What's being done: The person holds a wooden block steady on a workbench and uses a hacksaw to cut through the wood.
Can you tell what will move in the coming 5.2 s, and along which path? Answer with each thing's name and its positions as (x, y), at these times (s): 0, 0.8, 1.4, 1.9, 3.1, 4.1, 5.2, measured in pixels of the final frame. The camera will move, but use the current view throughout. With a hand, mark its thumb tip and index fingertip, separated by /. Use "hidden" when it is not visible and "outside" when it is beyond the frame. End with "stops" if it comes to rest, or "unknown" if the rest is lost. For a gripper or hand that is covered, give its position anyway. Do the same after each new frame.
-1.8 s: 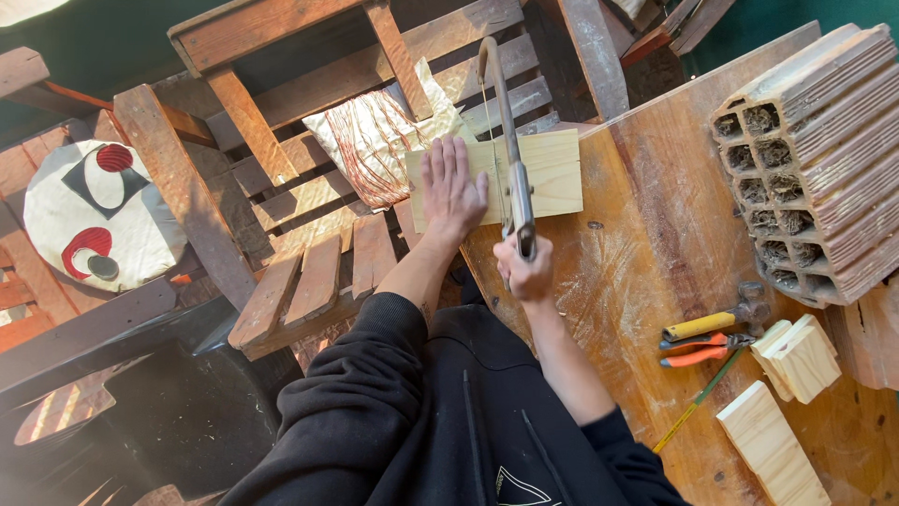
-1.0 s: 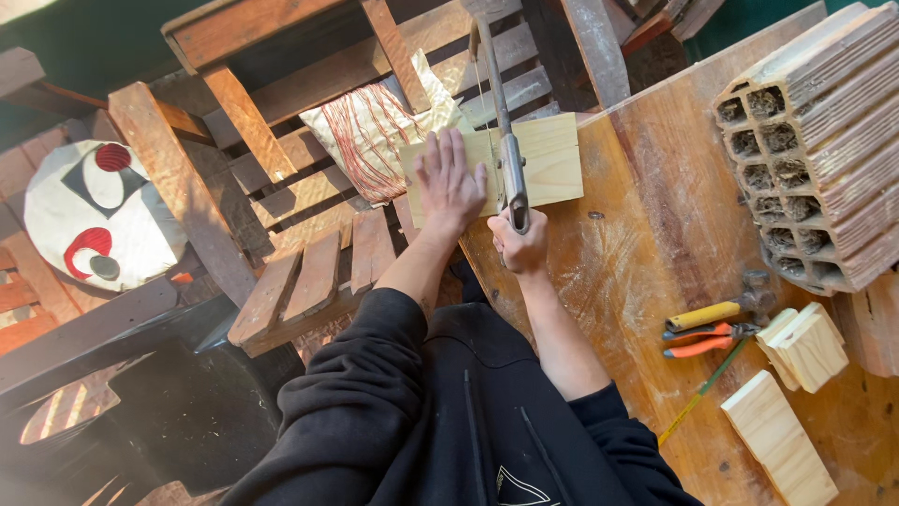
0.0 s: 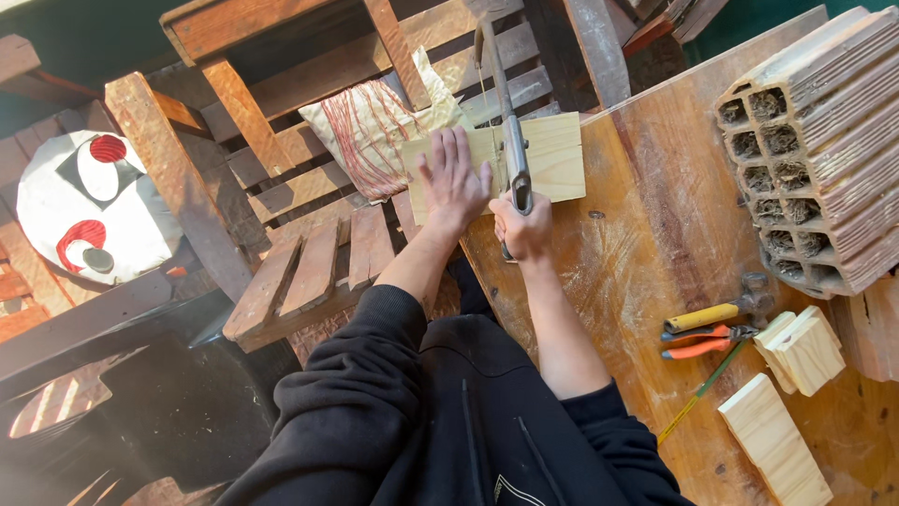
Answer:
metal hacksaw: (507, 112) (503, 114) (529, 214) (509, 122) (526, 205) (547, 23) hidden
pale wooden board with a pencil line: (494, 169) (494, 172) (497, 175) (497, 174) (501, 174) (504, 184) (516, 175)
left hand: (485, 167)/(458, 129) (485, 168)/(459, 132) (487, 170)/(463, 133) (487, 167)/(460, 131) (492, 168)/(465, 134) (495, 178)/(470, 139) (500, 141)/(476, 148)
right hand: (493, 205)/(501, 227) (491, 210)/(497, 234) (510, 316)/(519, 347) (500, 219)/(507, 242) (514, 310)/(520, 337) outside unknown

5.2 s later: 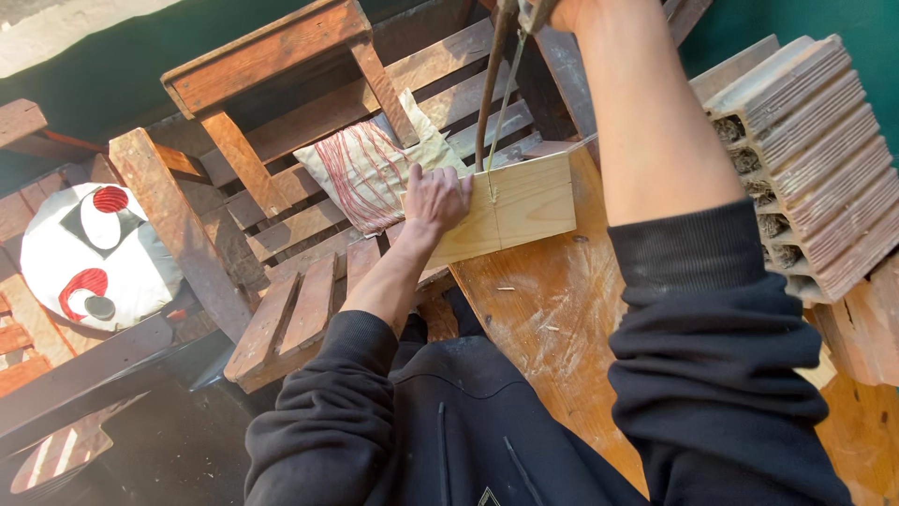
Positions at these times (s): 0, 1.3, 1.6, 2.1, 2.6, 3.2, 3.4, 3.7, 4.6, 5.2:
metal hacksaw: hidden hidden (461, 41) (479, 148) (603, 119) (605, 323) (625, 321) (607, 341) (789, 309) (752, 310)
pale wooden board with a pencil line: (492, 209) (479, 204) (477, 214) (494, 224) (487, 245) (489, 245) (487, 244) (484, 244) (493, 217) (481, 233)
left hand: (474, 179)/(452, 185) (453, 166)/(436, 177) (449, 173)/(433, 191) (457, 208)/(441, 225) (457, 228)/(440, 210) (451, 298)/(443, 232) (449, 299)/(444, 233) (448, 294)/(414, 228) (431, 250)/(416, 229) (418, 271)/(399, 248)

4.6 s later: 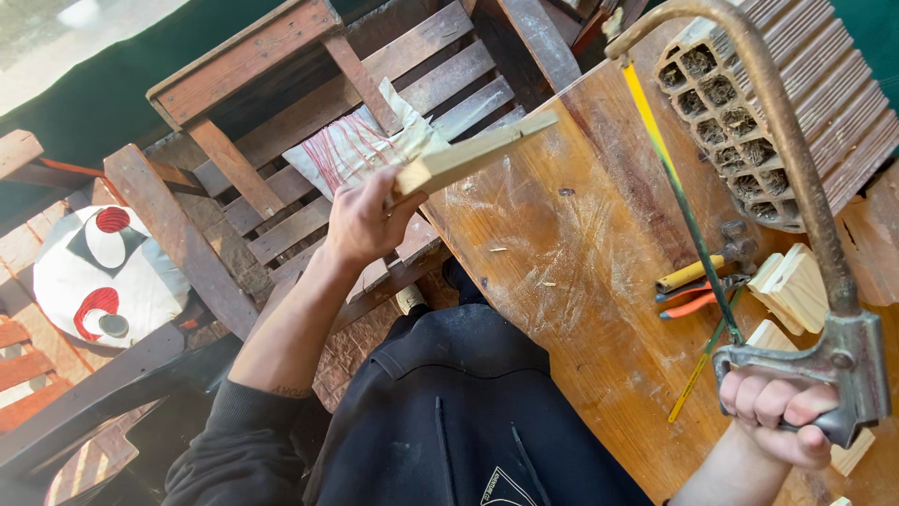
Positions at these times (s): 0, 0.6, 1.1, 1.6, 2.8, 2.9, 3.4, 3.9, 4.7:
metal hacksaw: (773, 197) (736, 205) (692, 198) (664, 204) (594, 211) (574, 207) (495, 188) (487, 188) (489, 200)
pale wooden board with a pencil line: (475, 153) (468, 178) (459, 193) (470, 189) (488, 192) (484, 192) (473, 186) stops
left hand: (419, 193)/(403, 175) (412, 223)/(390, 202) (402, 218)/(394, 222) (419, 231)/(390, 243) (467, 247)/(460, 177) (465, 245)/(456, 176) (463, 246)/(443, 177) (455, 249)/(442, 169) (455, 249)/(444, 170)
right hand: (815, 434)/(792, 420) (776, 415)/(759, 406) (738, 389)/(727, 383) (710, 378)/(701, 377) (637, 347)/(635, 353) (613, 335)/(615, 341) (528, 289)/(537, 301) (507, 289)/(515, 306) (503, 303)/(515, 321)

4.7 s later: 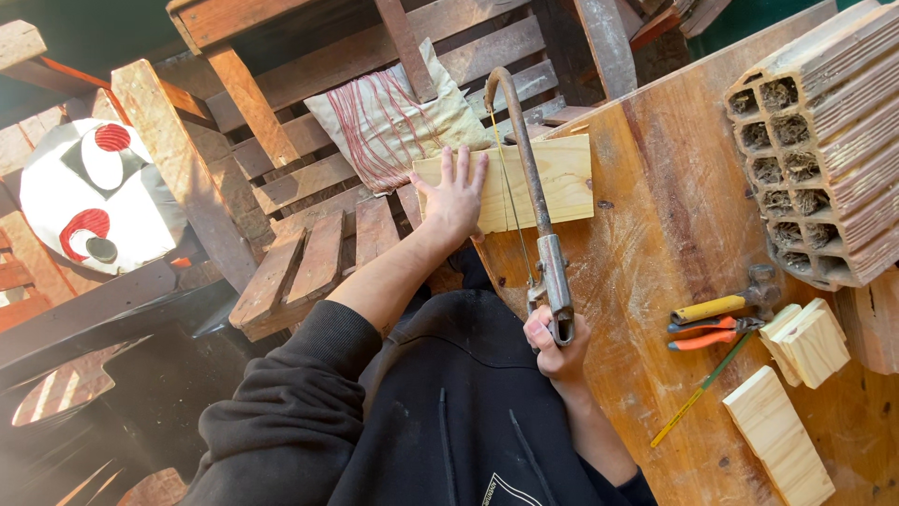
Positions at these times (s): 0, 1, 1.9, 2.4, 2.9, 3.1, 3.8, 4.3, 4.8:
metal hacksaw: (535, 208) (498, 106) (505, 119) (525, 183) (514, 146) (499, 109) (540, 215) (544, 209) (536, 213)
right hand: (530, 319)/(538, 339) (497, 185)/(504, 210) (506, 207)/(506, 229) (521, 273)/(521, 305) (513, 234)/(515, 263) (501, 180)/(507, 204) (541, 315)/(546, 357) (542, 308)/(551, 350) (532, 316)/(537, 338)

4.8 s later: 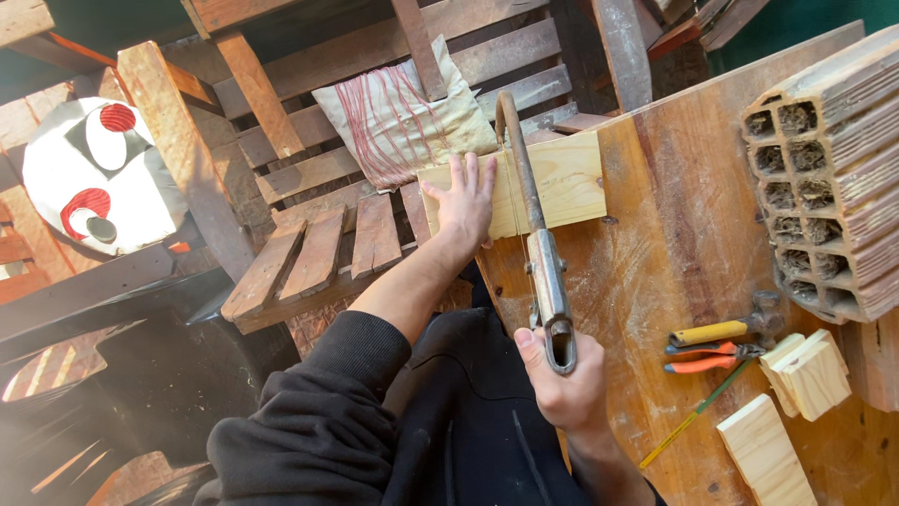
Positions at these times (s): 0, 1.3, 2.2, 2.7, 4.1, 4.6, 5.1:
metal hacksaw: (535, 225) (531, 110) (509, 99) (538, 190) (533, 171) (550, 169) (518, 103)
pale wooden board with a pencil line: (514, 187) (520, 201) (505, 181) (509, 185) (514, 164) (514, 174) (513, 176)
left hand: (490, 247)/(491, 155) (491, 223)/(505, 164) (495, 177)/(476, 141) (498, 174)/(482, 144) (501, 158)/(483, 129) (504, 162)/(487, 126) (503, 170)/(486, 134)
right hand: (523, 332)/(527, 355) (515, 178)/(513, 199) (498, 176)/(500, 206) (532, 285)/(531, 328) (530, 258)/(531, 296) (535, 265)/(537, 302) (498, 189)/(511, 218)

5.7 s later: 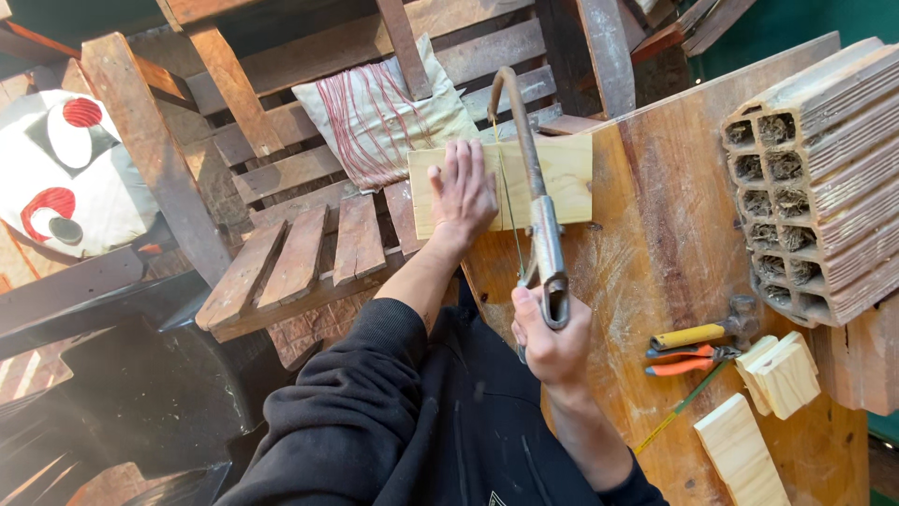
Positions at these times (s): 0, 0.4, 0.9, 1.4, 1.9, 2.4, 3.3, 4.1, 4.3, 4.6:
metal hacksaw: (537, 194) (509, 102) (547, 199) (548, 195) (540, 199) (542, 197) (536, 149) (537, 138) (553, 197) (539, 154)
left hand: (494, 174)/(480, 141) (488, 171)/(474, 134) (500, 173)/(484, 139) (503, 201)/(492, 164) (495, 237)/(491, 199) (488, 234)/(501, 206) (489, 227)/(499, 213) (497, 224)/(507, 209) stops
right hand: (522, 283)/(518, 326) (496, 173)/(499, 199) (527, 284)/(517, 323) (531, 289)/(525, 331) (523, 290)/(519, 322) (516, 291)/(518, 329) (511, 229)/(514, 264) (518, 218)/(518, 246) (530, 284)/(527, 317) (519, 245)/(519, 279)

